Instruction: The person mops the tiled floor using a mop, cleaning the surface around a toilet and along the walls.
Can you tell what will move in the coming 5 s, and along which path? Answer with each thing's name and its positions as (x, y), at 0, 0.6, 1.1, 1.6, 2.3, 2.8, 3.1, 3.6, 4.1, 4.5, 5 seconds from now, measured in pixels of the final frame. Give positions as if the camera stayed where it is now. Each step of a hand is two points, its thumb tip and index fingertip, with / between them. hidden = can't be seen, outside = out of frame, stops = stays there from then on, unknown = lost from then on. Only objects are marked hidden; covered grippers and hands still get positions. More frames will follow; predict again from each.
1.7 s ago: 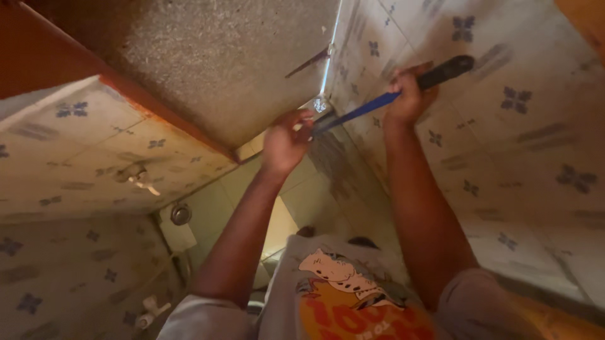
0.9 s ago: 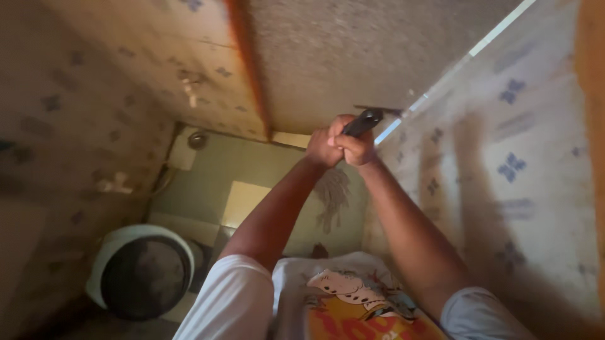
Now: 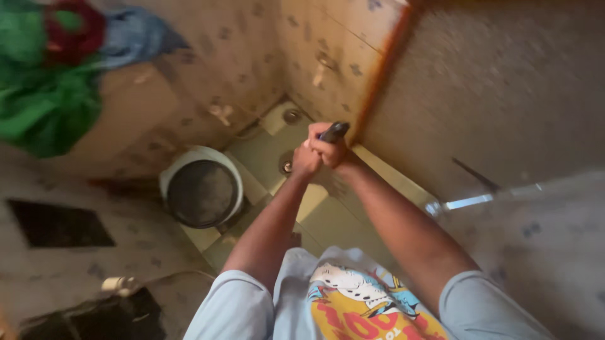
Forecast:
string mop with blue handle: (317, 144) (486, 207) (505, 226) (365, 148) (316, 144) (444, 224) (466, 258) (307, 156) (276, 152) (395, 217) (423, 270)
left hand: (321, 145)/(318, 143) (489, 215)/(480, 214) (494, 242)/(480, 233) (371, 163)/(364, 156) (330, 156)/(318, 145) (453, 237)/(443, 225) (457, 272)/(449, 259) (343, 180)/(335, 174) (319, 175)/(306, 166) (409, 234)/(407, 219) (447, 323)/(441, 306)
right hand: (310, 141)/(314, 146) (499, 196)/(499, 205) outside/(588, 252) (406, 148)/(391, 155) (340, 142)/(332, 152) (514, 230)/(478, 239) (568, 300)/(520, 292) (381, 177)/(361, 182) (320, 161)/(314, 172) (433, 221)/(411, 231) outside

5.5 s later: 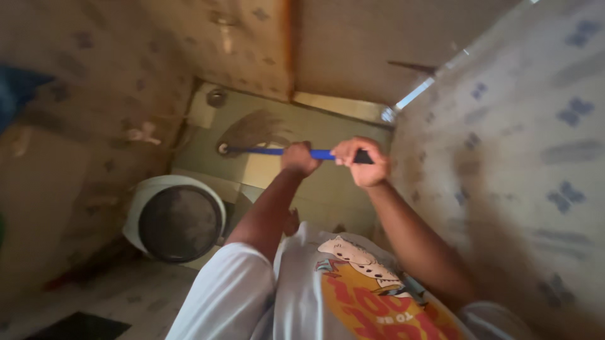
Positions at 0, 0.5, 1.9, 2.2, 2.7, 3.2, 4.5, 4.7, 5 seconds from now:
string mop with blue handle: (281, 152) (269, 159) (255, 180) (321, 163) (463, 160) (332, 148) (429, 147) (443, 150) (372, 148)
left hand: (323, 155)/(310, 153) (312, 131)/(301, 145) (296, 157)/(285, 162) (367, 136)/(353, 138) (465, 170)/(455, 163) (373, 158)/(365, 154) (435, 150)/(428, 136) (442, 164)/(431, 156) (376, 156)/(371, 148)
right hand: (376, 152)/(353, 163) (354, 104)/(336, 139) (346, 131)/(329, 156) (444, 89)/(413, 130) (551, 131)/(508, 157) (455, 137)/(419, 151) (472, 107)/(457, 135) (531, 100)/(502, 133) (455, 119)/(420, 137)

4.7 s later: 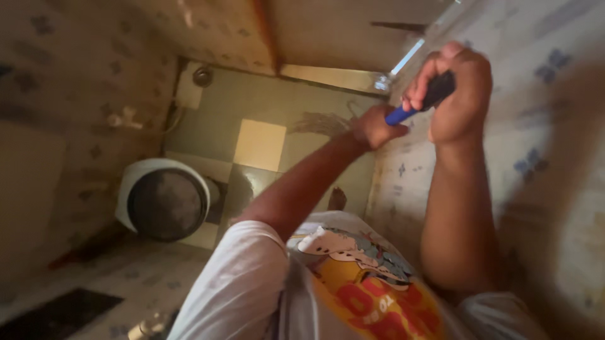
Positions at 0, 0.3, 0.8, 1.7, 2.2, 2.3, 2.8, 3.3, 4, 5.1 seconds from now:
string mop with blue handle: (391, 118) (317, 118) (175, 144) (394, 110) (323, 128) (292, 131) (191, 189) (317, 103) (284, 151) (281, 167)
left hand: (403, 133)/(396, 125) (334, 128)/(331, 119) (205, 122)/(193, 124) (410, 115)/(404, 112) (338, 129)/(333, 123) (313, 125)/(306, 121) (233, 140)/(223, 146) (333, 89)/(324, 90) (331, 120)/(325, 117) (272, 132)/(269, 138)
right hand: (455, 52)/(431, 95) (374, 81)/(345, 104) (140, 109)/(166, 136) (425, 42)/(411, 82) (373, 131)/(351, 140) (329, 139)/(316, 143) (209, 171)/(223, 174) (320, 64)/(327, 97) (402, 62)/(371, 104) (259, 191)/(286, 181)

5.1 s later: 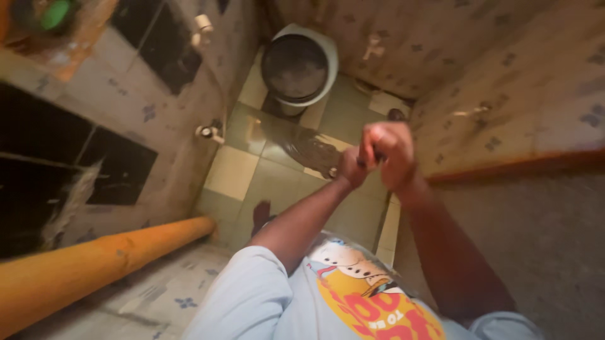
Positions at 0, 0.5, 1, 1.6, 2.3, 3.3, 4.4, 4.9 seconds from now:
string mop with blue handle: (361, 161) (433, 199) (303, 124) (336, 171) (473, 155) (311, 262) (483, 142) (385, 165)
left hand: (380, 159)/(372, 157) (428, 215)/(428, 207) (317, 131)/(313, 127) (327, 154)/(319, 158) (471, 155)/(462, 148) (317, 205)/(310, 216) (480, 150)/(469, 141) (415, 163)/(405, 158)
right hand: (380, 131)/(374, 158) (516, 196)/(484, 203) (355, 113)/(337, 122) (424, 189)/(389, 182) (585, 135)/(538, 153) (436, 253)/(380, 252) (604, 137)/(550, 148) (552, 152)/(495, 162)

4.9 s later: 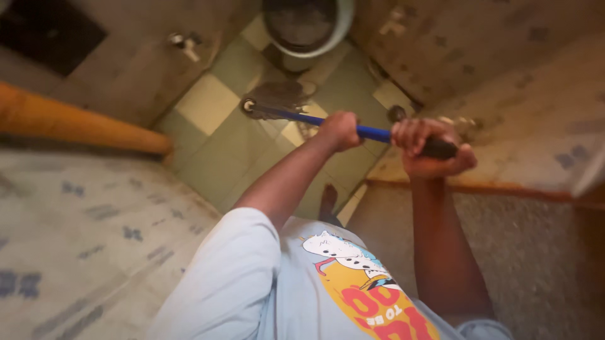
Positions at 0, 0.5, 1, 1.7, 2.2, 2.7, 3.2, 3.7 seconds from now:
string mop with blue handle: (321, 122) (211, 175) (283, 139) (392, 145) (293, 111) (226, 146) (343, 106) (362, 104)
left hand: (362, 140)/(356, 133) (261, 136)/(249, 143) (331, 112)/(313, 123) (424, 174)/(418, 164) (301, 112)/(296, 105) (246, 130)/(235, 140) (383, 117)/(370, 112) (385, 145)/(378, 133)
right hand: (477, 152)/(422, 151) (303, 97)/(285, 130) (412, 63)/(372, 110) (531, 204)/(476, 194) (365, 91)/(333, 113) (262, 100)/(255, 133) (484, 87)/(428, 109) (407, 160)/(390, 156)

